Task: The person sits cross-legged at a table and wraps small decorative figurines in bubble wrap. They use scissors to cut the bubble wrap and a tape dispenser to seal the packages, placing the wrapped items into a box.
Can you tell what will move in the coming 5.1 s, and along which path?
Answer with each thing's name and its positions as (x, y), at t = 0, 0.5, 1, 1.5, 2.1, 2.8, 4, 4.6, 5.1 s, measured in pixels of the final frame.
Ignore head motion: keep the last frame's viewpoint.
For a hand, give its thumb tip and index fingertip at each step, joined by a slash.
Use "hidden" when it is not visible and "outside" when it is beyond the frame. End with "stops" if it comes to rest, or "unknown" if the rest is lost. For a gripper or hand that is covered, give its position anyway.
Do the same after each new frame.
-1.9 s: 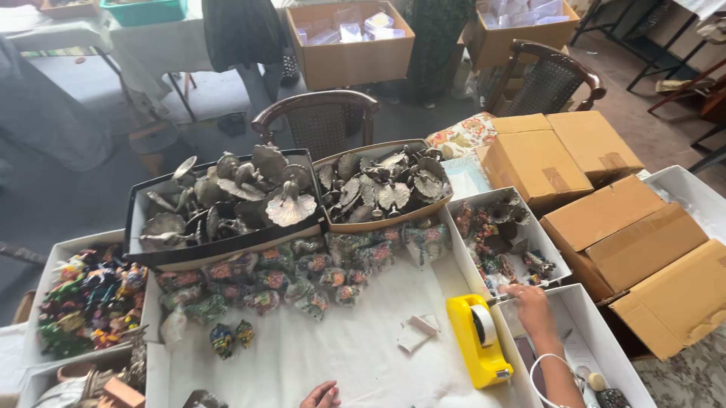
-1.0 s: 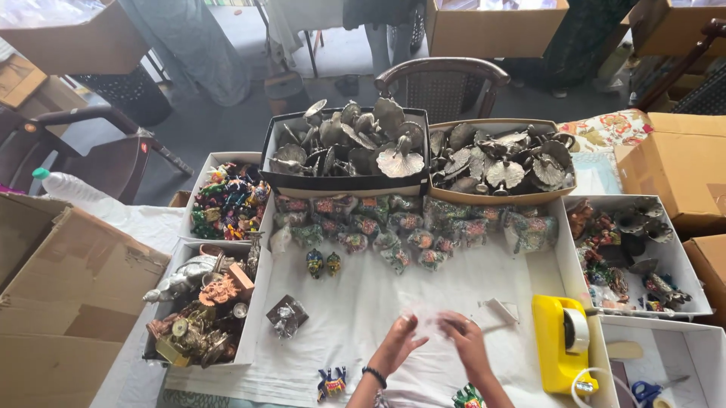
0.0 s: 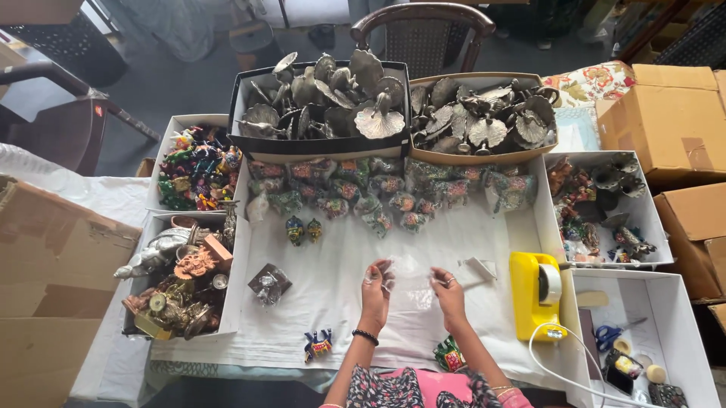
clear bubble wrap piece: (411, 283) (418, 290) (429, 294) (422, 299) (404, 294) (383, 293) (388, 294) (387, 303) (407, 301)
left hand: (374, 266)/(383, 259) (414, 316)/(425, 314) (414, 318)/(427, 316) (410, 335)/(410, 320) (387, 283)/(388, 284) (414, 325)/(414, 301) (412, 329)/(415, 304) (415, 334)/(419, 310) (412, 335)/(411, 313)
right hand: (429, 278)/(428, 271) (432, 285)/(430, 284) (446, 278)/(444, 280) (432, 276)/(429, 273) (427, 271)/(422, 274) (424, 279)/(427, 268) unknown

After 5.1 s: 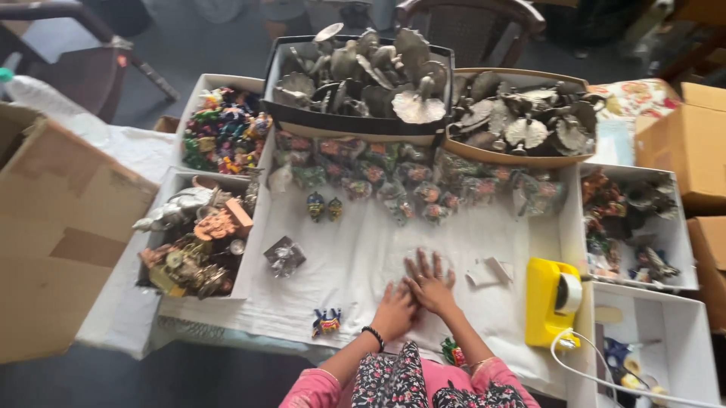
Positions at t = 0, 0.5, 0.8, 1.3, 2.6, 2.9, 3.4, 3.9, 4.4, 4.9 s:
clear bubble wrap piece: (417, 288) (418, 277) (422, 278) (423, 271) (419, 282) (426, 267) (425, 274) (429, 265) (430, 268) (431, 276)
small yellow painted figurine: (335, 209) (345, 203) (371, 222) (425, 258) (422, 277) (426, 272) (429, 275) (435, 269) (439, 274) (442, 279)
left hand: (417, 321)/(420, 300) (351, 225)/(357, 210) (346, 220)/(346, 213) (430, 280)/(417, 253) (407, 277)/(398, 271) (421, 279)/(416, 263) (423, 281)/(426, 269) (428, 281)/(428, 268) stops
right hand: (407, 279)/(408, 258) (401, 287)/(411, 259) (402, 294)/(413, 264) (404, 299)/(451, 253) (436, 285)/(437, 280) (428, 281)/(424, 274) (477, 278)/(476, 270) (570, 337)/(574, 339) (569, 356)/(567, 354) (567, 370)/(588, 367)

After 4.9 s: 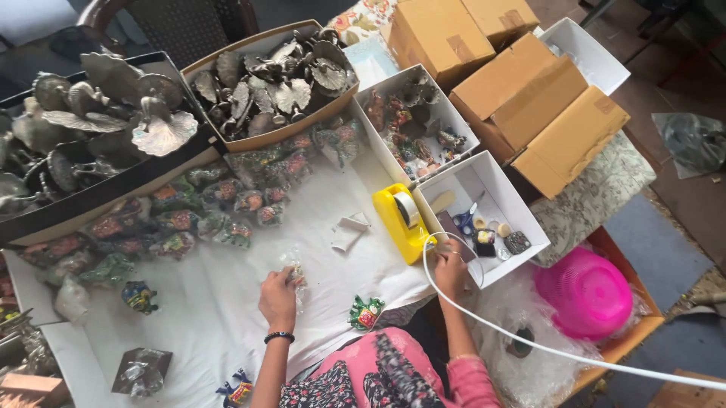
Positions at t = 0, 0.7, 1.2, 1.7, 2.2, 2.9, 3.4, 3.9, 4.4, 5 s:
clear bubble wrap piece: (294, 273) (295, 268) (292, 272) (294, 272) (291, 276) (291, 270) (288, 273) (281, 286) (280, 291) (281, 292)
small yellow painted figurine: (295, 277) (294, 269) (292, 273) (293, 271) (291, 275) (292, 271) (289, 274) (282, 287) (281, 292) (281, 294)
left hand: (294, 280)/(291, 267) (291, 281)/(290, 265) (299, 284)/(291, 266) (297, 282)/(285, 265) (284, 316)/(288, 300) (292, 302)/(295, 287) (285, 294)/(286, 287) (275, 304)/(276, 297) (279, 318)/(271, 301) (276, 313)/(279, 308)
right hand: (435, 252)/(444, 239) (312, 262)/(319, 246) (294, 274)/(295, 232) (304, 269)/(301, 239) (309, 304)/(294, 300) (304, 291)/(299, 285) (301, 299)/(295, 288) (292, 308)/(284, 299) (285, 308)/(282, 302) (326, 278)/(329, 278)

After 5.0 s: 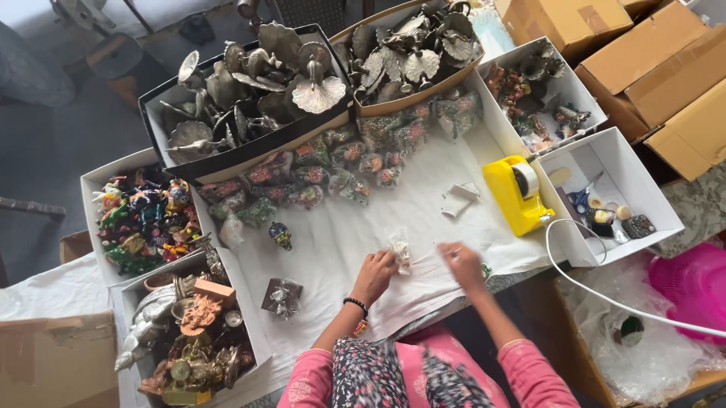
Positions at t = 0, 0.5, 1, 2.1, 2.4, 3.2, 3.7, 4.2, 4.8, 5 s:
clear bubble wrap piece: (399, 253) (399, 247) (402, 245) (401, 246) (403, 241) (398, 242) (405, 240) (400, 238) stops
small yellow painted figurine: (399, 254) (399, 248) (402, 247) (401, 247) (403, 241) (398, 242) (405, 240) (400, 238) stops
left hand: (393, 270)/(396, 266) (401, 260)/(399, 259) (401, 261)/(399, 257) (390, 257)/(391, 255) (399, 252)/(397, 242) (398, 256)/(392, 249) (397, 254)/(395, 249) (393, 253)/(393, 249) (396, 260)/(393, 254) (396, 260)/(392, 254)
right hand: (443, 247)/(444, 248) (543, 217)/(549, 211) (546, 215)/(550, 215) (548, 227)/(557, 210) (546, 228)/(556, 211) (548, 226)/(569, 211) (551, 236)/(563, 211) (518, 243)/(528, 222) (403, 258)/(404, 241) (403, 256)/(400, 241)

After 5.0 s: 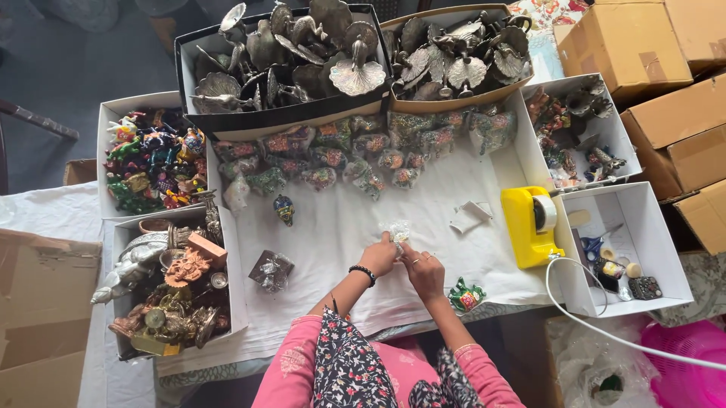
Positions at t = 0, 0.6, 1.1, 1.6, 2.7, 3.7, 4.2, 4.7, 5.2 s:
clear bubble wrap piece: (399, 237) (393, 244) (394, 246) (384, 255) (381, 250) (392, 248) (391, 242) (387, 240) (386, 235)
small yellow painted figurine: (399, 238) (393, 244) (394, 249) (384, 255) (381, 250) (392, 248) (391, 242) (387, 240) (386, 235)
left hand: (392, 259)/(390, 252) (386, 255)/(388, 244) (395, 258)/(394, 252) (383, 254)/(389, 248) (378, 253)/(377, 240) (388, 252)/(390, 237) (386, 252)/(388, 232) (383, 245)/(391, 231) (384, 244)/(389, 235)
right hand: (401, 257)/(401, 241) (401, 256)/(402, 233) (398, 259)/(400, 245) (398, 254)/(396, 252) (388, 257)/(387, 243) (396, 258)/(393, 254) (395, 250)/(393, 245) (400, 260)/(391, 249) (449, 262)/(444, 254)

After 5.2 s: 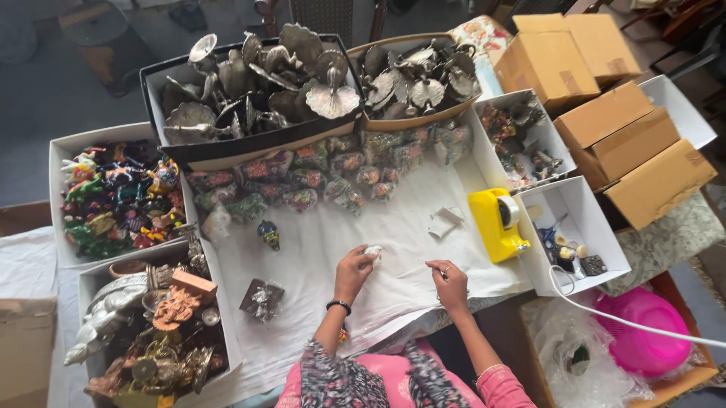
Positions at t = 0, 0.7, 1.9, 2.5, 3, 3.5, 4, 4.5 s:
right hand: (436, 268)/(430, 261) (525, 231)/(526, 235) (515, 233)/(512, 239) (517, 245)/(513, 249) (514, 253)/(512, 250) (516, 256)/(520, 251) (517, 255)/(519, 252) (512, 256)/(514, 255)

